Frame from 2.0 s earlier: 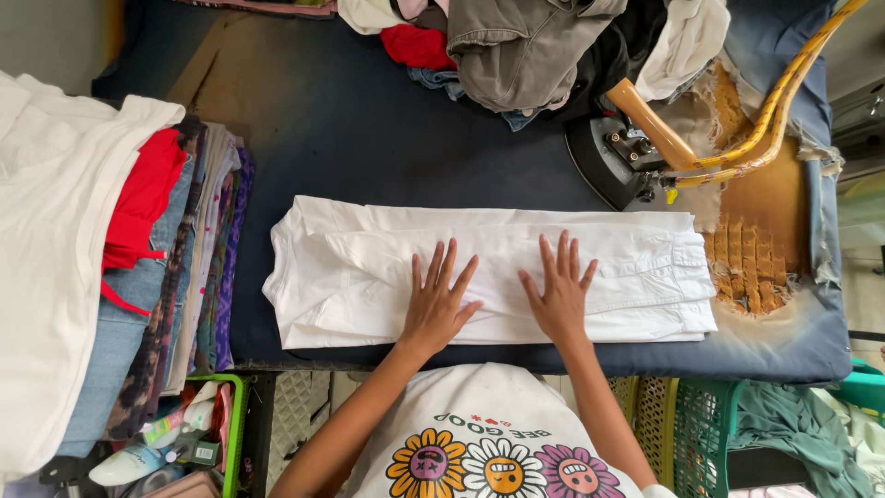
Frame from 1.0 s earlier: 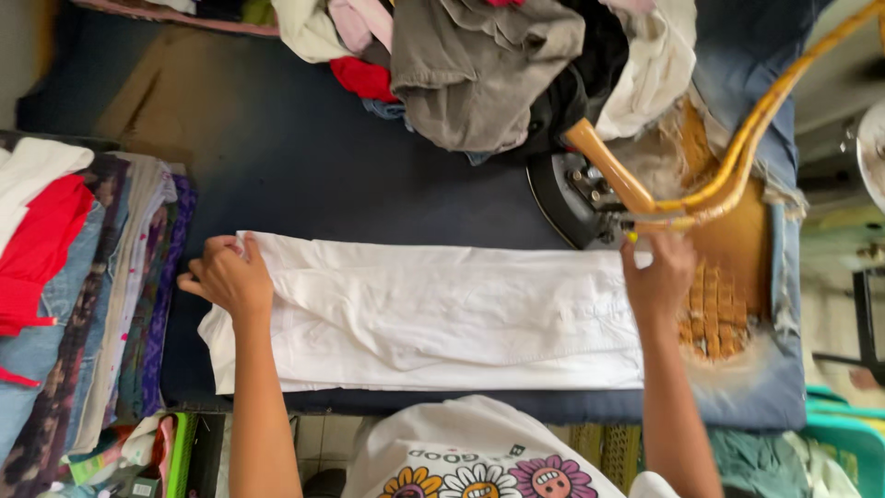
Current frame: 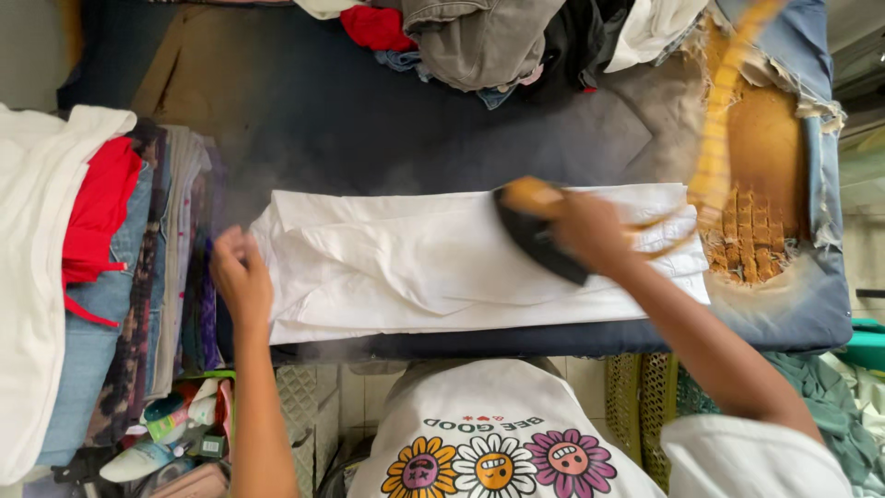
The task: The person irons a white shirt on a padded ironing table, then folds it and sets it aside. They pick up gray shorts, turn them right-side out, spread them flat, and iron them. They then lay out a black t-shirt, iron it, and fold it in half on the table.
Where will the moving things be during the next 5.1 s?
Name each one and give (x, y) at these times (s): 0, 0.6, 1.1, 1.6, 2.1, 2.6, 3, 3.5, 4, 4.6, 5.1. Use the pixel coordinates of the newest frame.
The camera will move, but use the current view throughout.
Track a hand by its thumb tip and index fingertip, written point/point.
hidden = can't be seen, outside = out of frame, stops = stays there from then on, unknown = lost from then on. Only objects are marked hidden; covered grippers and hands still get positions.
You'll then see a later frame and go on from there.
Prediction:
white collared shirt: (470, 266) (474, 258) (459, 254) (472, 296) (579, 257) (578, 258) (570, 263) stops
black steam iron with wooden handle: (542, 228) (521, 139) (500, 146) stops
left hand: (250, 238)/(234, 230) (282, 303)/(269, 319) (305, 311)/(296, 314) (488, 362)/(470, 355) (629, 343)/(648, 308) (482, 321)/(507, 290) (478, 331)/(502, 293) (481, 196)/(471, 195) (470, 195)/(457, 181) (502, 258)/(492, 250) (486, 251)/(487, 247)
right hand: (559, 217)/(563, 207) (528, 129)/(540, 100) (358, 182)/(342, 125) (471, 131)/(463, 100) (666, 192)/(642, 187) (653, 205)/(672, 173) (604, 232)/(628, 198) (494, 314)/(488, 276) (479, 342)/(464, 294) (547, 256)/(547, 251) (537, 286)/(535, 255)

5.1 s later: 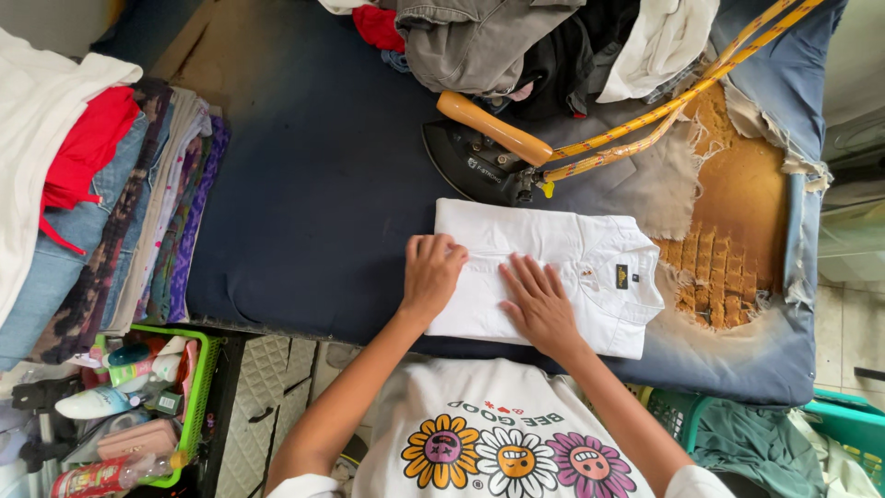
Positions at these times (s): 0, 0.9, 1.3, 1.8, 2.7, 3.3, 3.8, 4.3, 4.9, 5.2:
black steam iron with wooden handle: (485, 155) (488, 207) (505, 319) (444, 212) (573, 237) (550, 155) stops
left hand: (463, 258)/(463, 254) (419, 339)/(418, 335) (326, 282)/(327, 278) (303, 259)/(296, 248) (312, 256)/(295, 235) (459, 343)/(467, 326) (441, 346)/(436, 341) (487, 299)/(472, 246) (452, 238)/(427, 204) (434, 200)/(424, 199)
right hand: (507, 300)/(509, 269) (532, 210)/(519, 157) (542, 325)/(536, 308) (471, 196)/(471, 191) (607, 226)/(610, 210) (556, 132)/(581, 128) (628, 340)/(648, 350) (628, 336)/(633, 338) (627, 265)/(633, 249) (639, 247)/(647, 238)

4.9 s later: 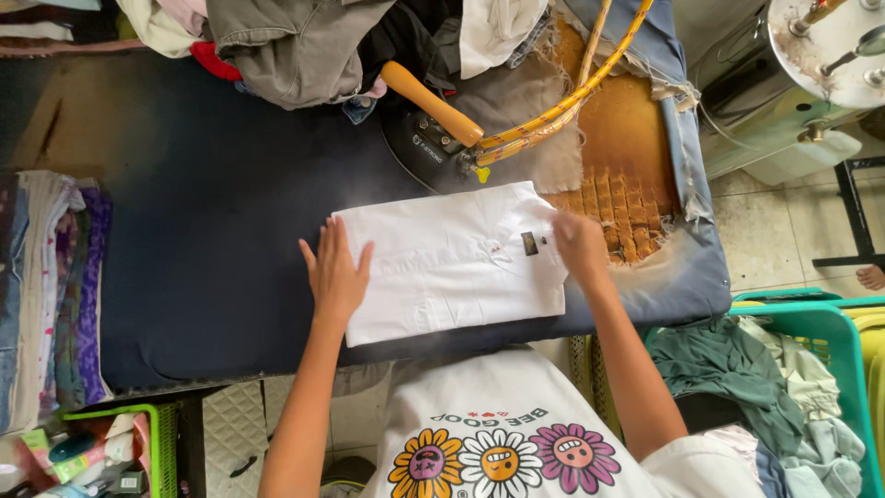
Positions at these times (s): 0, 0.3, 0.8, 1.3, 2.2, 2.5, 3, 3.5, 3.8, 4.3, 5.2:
white collared shirt: (449, 263) (452, 262) (453, 266) (453, 266) (442, 270) (244, 267) outside outside outside stops
gray shorts: (290, 50) (290, 50) (290, 50) (290, 50) (290, 50) (290, 50) (290, 50) (290, 50) (290, 50) outside (352, 171)
left hand: (369, 245)/(336, 218) (341, 213)/(331, 214) (398, 253)/(387, 207) (390, 248)/(372, 206) (346, 289)/(344, 274) (150, 394)/(141, 374) outside outside outside outside (261, 201)/(255, 147)
right hand: (546, 226)/(548, 209) (552, 205)/(556, 195) (506, 229)/(529, 194) (550, 284)/(583, 289) (520, 278)/(520, 261) (345, 225)/(336, 193) outside outside outside (353, 44)/(375, 43) (527, 248)/(544, 223)

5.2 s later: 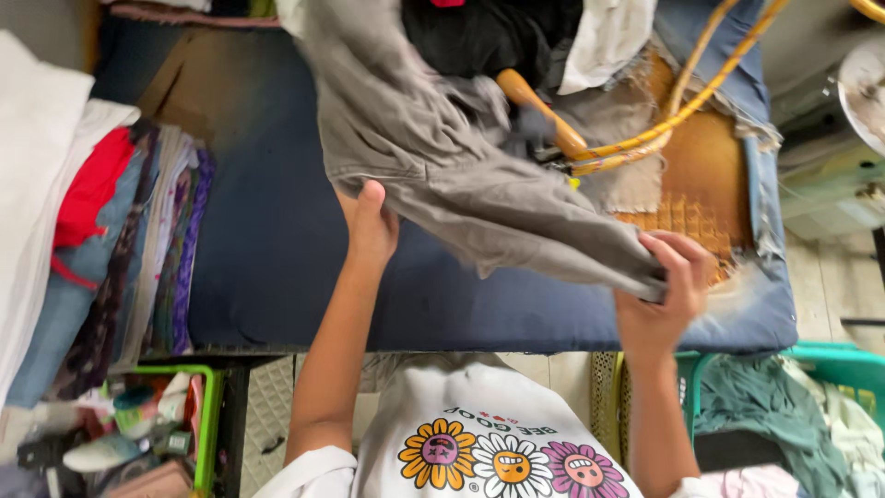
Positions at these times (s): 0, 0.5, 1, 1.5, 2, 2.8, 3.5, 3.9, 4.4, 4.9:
gray shorts: (463, 173) (471, 246) (489, 287) (496, 295) (487, 257) (596, 257) (510, 300) (526, 284) (519, 276) (514, 283)
left hand: (373, 189)/(364, 139) (373, 244)/(379, 244) (392, 263)/(403, 247) (434, 228)/(434, 179) (368, 164)/(364, 155) (487, 179)/(444, 126) (441, 245)/(438, 219) (477, 277)/(476, 268) (503, 280)/(503, 284) (483, 268)/(488, 263)
right hand: (614, 268)/(643, 246) (515, 314)/(539, 277) (526, 372)/(522, 328) (419, 346)/(447, 315) (596, 347)/(622, 340) (737, 278)/(796, 275) (445, 348)/(484, 346) (558, 325)/(587, 319) (559, 318)/(567, 336) (555, 341)/(562, 336)

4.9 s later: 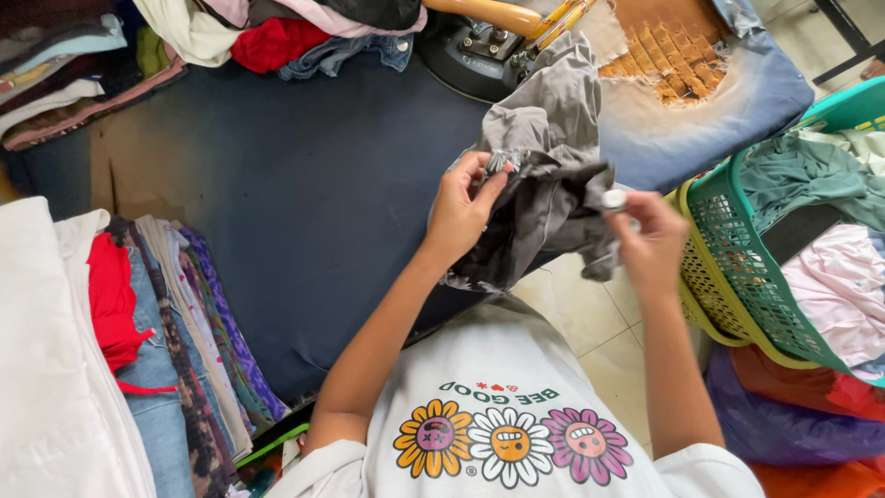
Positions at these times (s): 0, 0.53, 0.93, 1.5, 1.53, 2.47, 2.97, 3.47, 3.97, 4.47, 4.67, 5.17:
gray shorts: (542, 173) (541, 249) (510, 251) (500, 229) (498, 228) (568, 219) (662, 72) (493, 178) (524, 142) (520, 173) (512, 196) (509, 201)
left hand: (507, 175)/(509, 169) (493, 153)/(499, 143) (541, 234)/(537, 204) (478, 195)/(485, 182) (475, 192)/(480, 180) (433, 260)/(440, 242) (443, 31)/outside (343, 146)/(368, 143) (454, 140)/(449, 102) (430, 174)/(442, 167) (449, 152)/(466, 146) (443, 174)/(463, 168)
right hand: (606, 207)/(609, 198) (686, 193)/(678, 181) (570, 221)/(558, 203) (510, 213)/(508, 180) (507, 211)/(506, 178) (725, 206)/(727, 186) (782, 243)/(813, 195) (593, 226)/(590, 210) (496, 166)/(537, 118) (441, 274)/(445, 263) (438, 311)/(441, 301) (451, 294)/(450, 291)

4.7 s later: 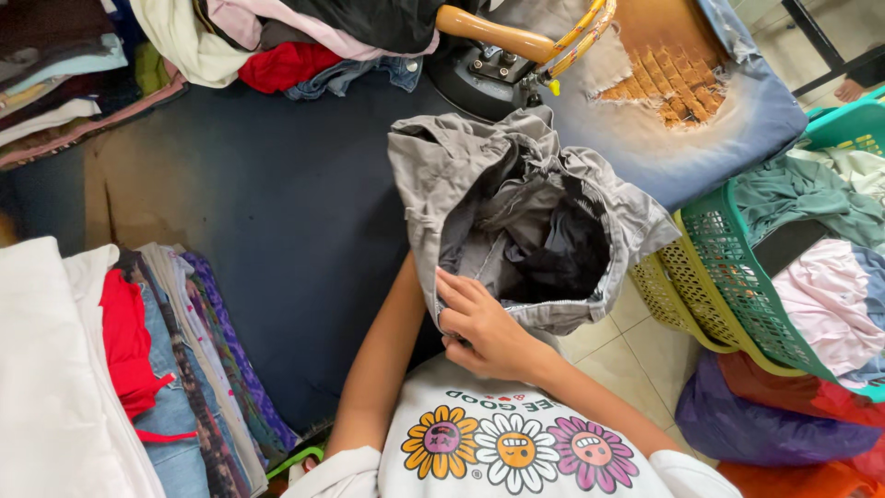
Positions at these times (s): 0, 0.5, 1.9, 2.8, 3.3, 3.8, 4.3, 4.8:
gray shorts: (523, 219) (520, 223) (528, 222) (460, 195) (504, 204) (701, 292) (720, 396) (551, 234)
left hand: (456, 171)/(473, 165) (450, 194)/(470, 187) (412, 215)/(439, 155) (389, 259)/(368, 262) (473, 303)/(471, 260) (572, 360)/(564, 330) (558, 389)/(539, 379) (455, 200)/(436, 201)
right hand: (453, 337)/(457, 328) (467, 319)/(465, 317) (636, 282)/(631, 254) (459, 213)/(452, 201) (542, 152)/(528, 112) (803, 363)/(816, 349) outside (659, 119)/(661, 104)

